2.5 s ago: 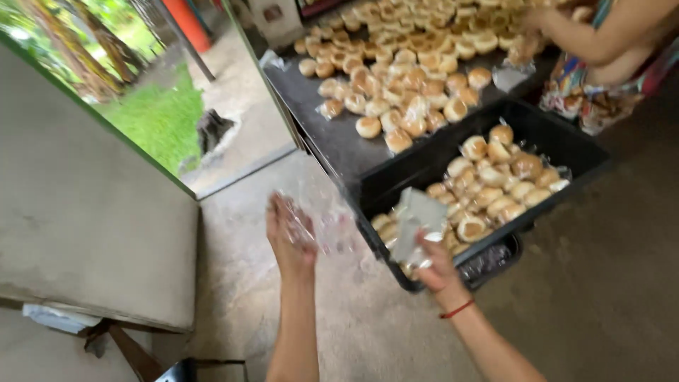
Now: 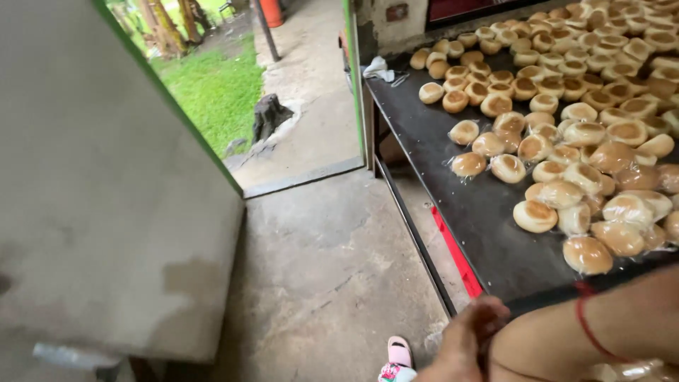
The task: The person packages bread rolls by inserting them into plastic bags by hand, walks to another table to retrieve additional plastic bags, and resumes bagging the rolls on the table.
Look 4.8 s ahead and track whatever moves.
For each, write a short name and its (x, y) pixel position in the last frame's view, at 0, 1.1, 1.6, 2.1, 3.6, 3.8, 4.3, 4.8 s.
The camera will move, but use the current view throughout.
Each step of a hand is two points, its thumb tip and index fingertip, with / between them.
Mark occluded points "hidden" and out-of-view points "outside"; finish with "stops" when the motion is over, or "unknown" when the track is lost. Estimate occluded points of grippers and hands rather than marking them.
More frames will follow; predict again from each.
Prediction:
stack of clear plastic bags: hidden (348, 57) (384, 62) (399, 49) stops
left hand: (469, 299)/(491, 303) (356, 97)/(353, 86) (381, 105)/(381, 96) (393, 90)/(392, 89) (429, 92)/(434, 98) (427, 90)/(436, 99) (427, 87)/(427, 87) (424, 88)/(427, 91)
right hand: (572, 200)/(585, 193) (369, 117)/(380, 110) (391, 131)/(402, 116) (405, 124)/(409, 119) (417, 98)/(419, 101) (434, 101)/(434, 105) (430, 106)/(431, 107) (442, 109)/(439, 112)

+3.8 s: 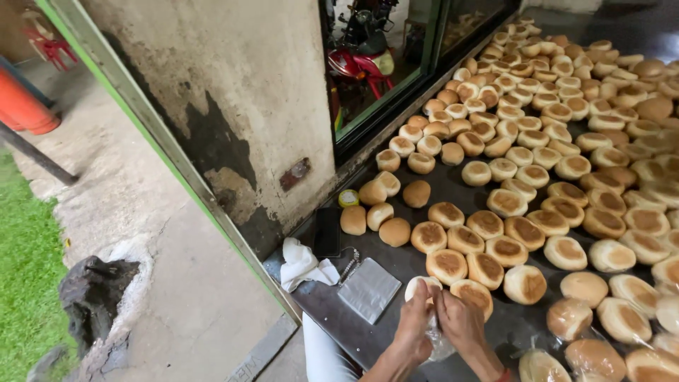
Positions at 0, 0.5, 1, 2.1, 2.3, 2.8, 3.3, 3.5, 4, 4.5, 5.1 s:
round bread roll: (421, 289) (421, 289) (421, 289) (421, 289) (421, 289) (415, 300) (438, 283) (460, 280) (440, 294) (417, 288) (437, 354)
clear plastic bag: hidden hidden (465, 343) (430, 346) (432, 340) (387, 332) (378, 330) (406, 307) (432, 300) (417, 291) (442, 338)
left hand: (417, 284)/(434, 289) (428, 295)/(424, 292) (429, 302)/(430, 298) (418, 310)/(420, 316) (420, 319)/(418, 324) (361, 327)/(373, 312) (371, 308)/(366, 288) (404, 304)/(395, 279) (418, 305)/(423, 269) (421, 322)/(434, 283) (413, 304)/(413, 299)
right hand: (434, 295)/(433, 296) (437, 308)/(430, 301) (458, 307)/(454, 310) (434, 318)/(441, 310) (439, 314)/(442, 312) (416, 310)/(419, 284) (442, 283)/(442, 266) (467, 283)/(465, 263) (431, 312)/(444, 277) (432, 320)/(428, 293) (438, 311)/(439, 314)

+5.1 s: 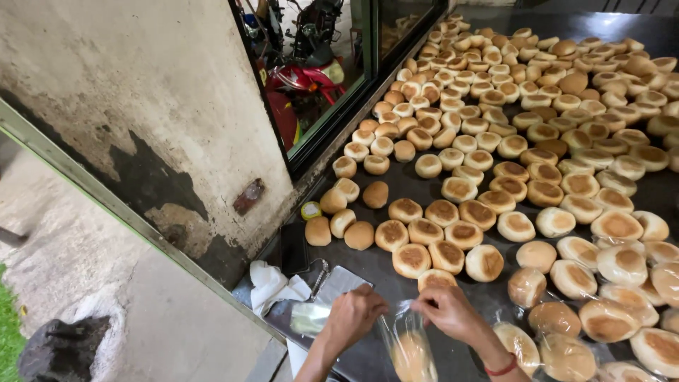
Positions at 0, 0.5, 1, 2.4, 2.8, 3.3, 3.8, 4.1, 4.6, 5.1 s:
round bread roll: (410, 358) (405, 270) (424, 347) outside stops
round bread roll: (436, 283) (436, 283) (436, 283) (436, 283) (436, 283) (436, 283) (435, 295) (443, 298) (499, 285) (449, 306)
round bread roll: (412, 260) (412, 260) (412, 260) (412, 260) (412, 260) (412, 260) (412, 260) (418, 276) (426, 289) (426, 289)
clear plastic bag: (407, 342) (411, 270) (430, 341) outside stops
clear plastic bag: hidden hidden hidden (429, 330) (447, 342) (415, 354) (366, 324) (359, 327) (376, 321) (416, 327)
left hand: (387, 308)/(386, 304) (390, 294)/(392, 298) (407, 320)/(407, 312) (425, 294)/(422, 286) (415, 297)/(420, 281) (410, 316)/(413, 322) (365, 316)/(375, 309) (364, 321)/(360, 304) (383, 322)/(373, 291) (422, 322)/(419, 282)
right hand: (413, 311)/(415, 314) (410, 313)/(412, 308) (417, 311)/(415, 311) (455, 309)/(455, 305) (453, 287)/(450, 289) (425, 324)/(434, 311) (427, 319)/(422, 284) (449, 288)/(441, 282) (524, 283)/(505, 272) (452, 308)/(457, 283)

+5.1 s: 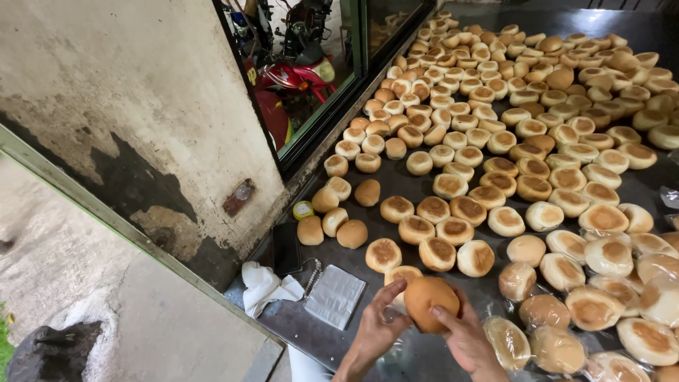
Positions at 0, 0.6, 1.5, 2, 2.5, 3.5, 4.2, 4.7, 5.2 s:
round bread roll: (432, 303) (448, 293) (427, 309) (417, 307) (422, 362) (434, 368) (439, 321) (542, 292) (542, 292)
clear plastic bag: (401, 327) (411, 316) (419, 338) (415, 316) (421, 351) (435, 363) (441, 321) (542, 292) (542, 292)
left hand: (407, 321)/(404, 282) (396, 319)/(406, 294) (402, 322)/(408, 279) (400, 317)/(411, 278) (396, 318)/(402, 305) (421, 338)/(417, 330) (411, 310)/(411, 311) (397, 298)/(394, 289) (398, 300)/(395, 302)
right hand: (437, 307)/(442, 282) (455, 306)/(457, 269) (423, 325)/(439, 285) (420, 324)/(414, 288) (433, 324)/(428, 320) (425, 323)/(420, 319) (436, 322)/(437, 317) (447, 318)/(456, 301) (415, 314)/(415, 298)

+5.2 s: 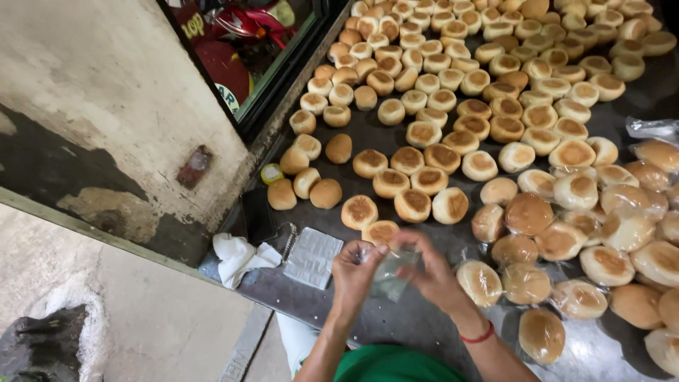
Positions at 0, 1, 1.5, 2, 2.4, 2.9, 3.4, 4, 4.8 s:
round bread roll: (381, 236) (381, 236) (381, 236) (375, 231) (373, 237) (377, 270) (367, 265) (348, 289) (356, 271)
clear plastic bag: (390, 274) (433, 301) (388, 291) (320, 269) (356, 287) (345, 281) (365, 305) (373, 279) (377, 258)
clear plastic bag: hidden (375, 309) hidden hidden hidden hidden hidden hidden (319, 302)
left hand: (380, 247)/(378, 249) (385, 265)/(386, 260) (375, 264)/(376, 269) (314, 268)/(322, 259) (354, 261)/(344, 236) (334, 256)/(317, 234) (374, 274)/(360, 236) (365, 279)/(364, 239) (356, 262)/(347, 233)
right hand: (397, 259)/(396, 243) (421, 262)/(424, 271) (396, 255)/(398, 253) (376, 244)/(373, 217) (396, 232)/(401, 204) (384, 278)/(392, 241) (394, 264)/(400, 225) (390, 283)/(376, 247) (395, 252)/(392, 236)

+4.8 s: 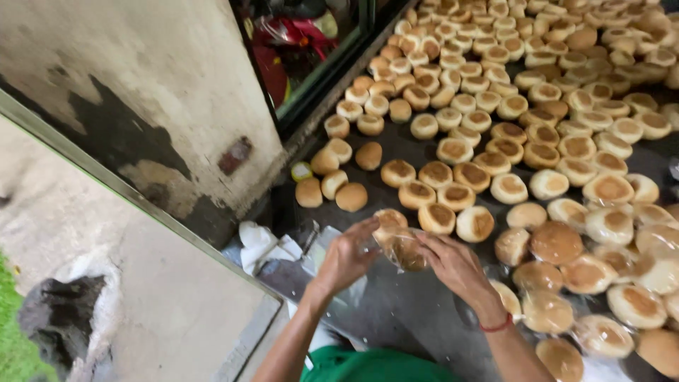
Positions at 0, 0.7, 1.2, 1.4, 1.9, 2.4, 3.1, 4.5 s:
round bread roll: (407, 250) (409, 265) (431, 297) (419, 282) (476, 261) (542, 236) hidden hidden
clear plastic bag: (405, 250) (407, 262) (430, 293) (419, 281) (474, 262) (536, 241) hidden hidden
clear plastic bag: (345, 284) (368, 299) (385, 309) (355, 228) (418, 298) (435, 277) (432, 266) (367, 269)
left hand: (386, 251)/(380, 221) (389, 234)/(390, 229) (417, 263)/(416, 258) (407, 258)/(415, 248) (428, 256)/(430, 252) (417, 241)/(410, 217) (420, 246)/(421, 246) (359, 247)/(359, 230)
right hand: (422, 247)/(421, 232) (429, 241)/(427, 242) (420, 249)/(417, 246) (425, 250)/(420, 249) (441, 260)/(439, 249) (548, 266)/(543, 258) (459, 255)/(459, 258) (439, 198)/(436, 194)

